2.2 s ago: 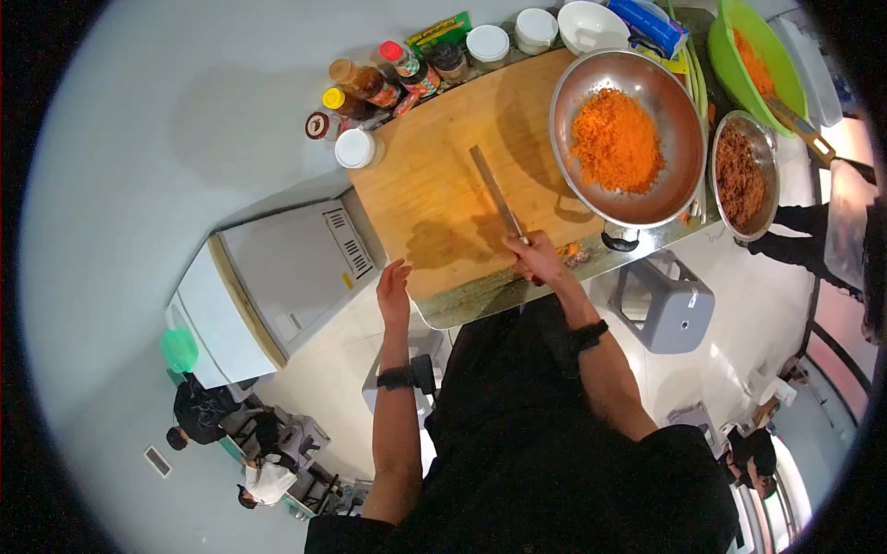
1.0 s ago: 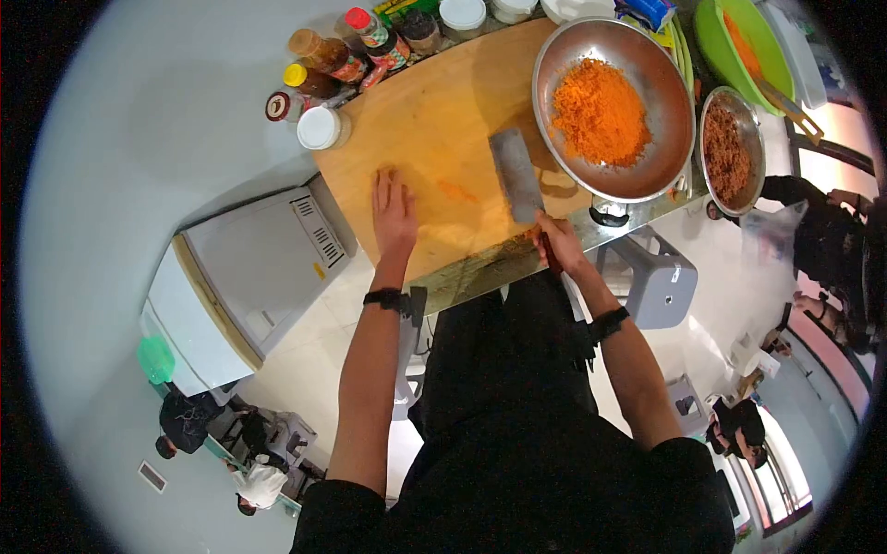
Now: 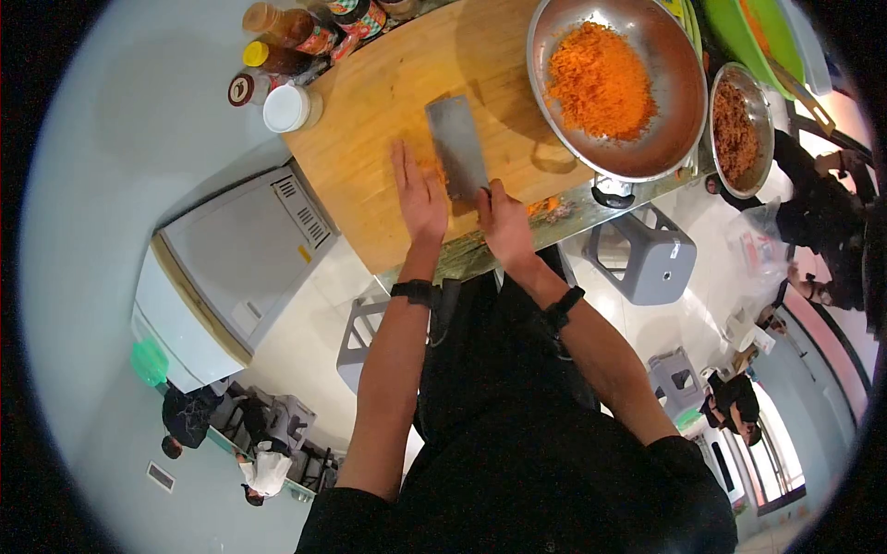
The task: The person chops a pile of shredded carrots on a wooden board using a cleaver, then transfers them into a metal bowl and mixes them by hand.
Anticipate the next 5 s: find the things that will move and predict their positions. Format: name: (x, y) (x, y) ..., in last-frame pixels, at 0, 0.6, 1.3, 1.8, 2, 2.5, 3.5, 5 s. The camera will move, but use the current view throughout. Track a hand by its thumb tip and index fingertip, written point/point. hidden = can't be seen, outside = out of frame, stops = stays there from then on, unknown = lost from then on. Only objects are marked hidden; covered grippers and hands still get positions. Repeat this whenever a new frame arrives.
cleaver with wooden handle: (460, 158) (439, 154) (685, 119) (694, 110) (684, 101) (677, 102) (686, 127) (478, 140)
left hand: (427, 168)/(409, 144) (446, 163)/(423, 138) (661, 147)/(653, 105) (695, 150)/(687, 109) (686, 158)/(685, 117) (676, 84)/(644, 52) (664, 54)/(655, 66) (486, 183)/(495, 183)
right hand: (481, 195)/(491, 198) (460, 199)/(464, 200) (698, 167)/(689, 183) (720, 153)/(708, 162) (726, 146)/(716, 155) (723, 149)/(716, 157) (729, 168)/(724, 182) (538, 212)/(542, 197)

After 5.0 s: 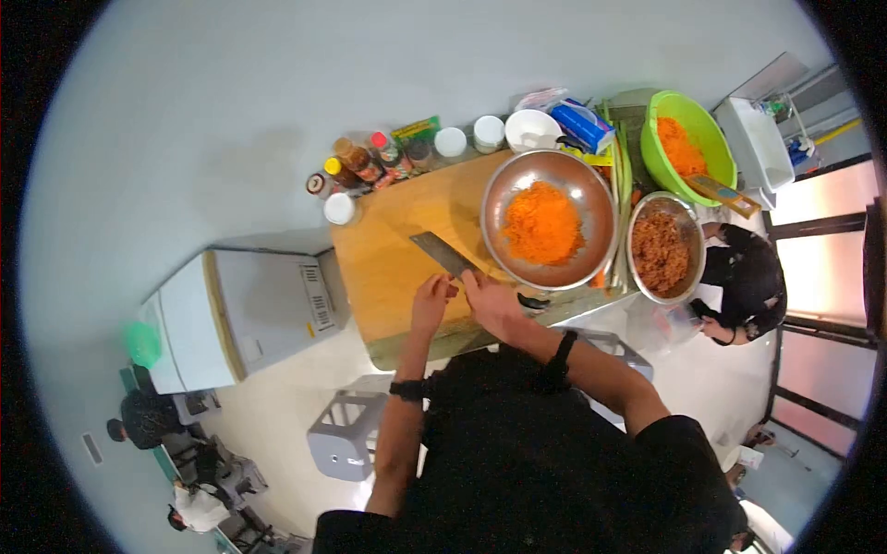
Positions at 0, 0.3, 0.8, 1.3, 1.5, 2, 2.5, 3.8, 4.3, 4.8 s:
cleaver with wooden handle: (449, 256) (426, 258) (436, 260) stops
left hand: (445, 277)/(452, 281) (399, 300)/(407, 299) (391, 311)/(398, 310) (427, 302)/(430, 300) (436, 303)/(440, 301) (438, 308)/(442, 307) (440, 315)/(445, 312) (437, 327)/(439, 318) (428, 329)/(434, 326) (438, 313)/(442, 309)
right hand: (471, 297)/(473, 286) (447, 291)/(442, 276) (537, 229)/(551, 202) (550, 249)/(544, 221) (541, 249)/(537, 225) (533, 243)/(521, 232) (541, 247)/(533, 225) (572, 203)/(564, 200) (560, 219)/(553, 214) (581, 229)/(573, 221)

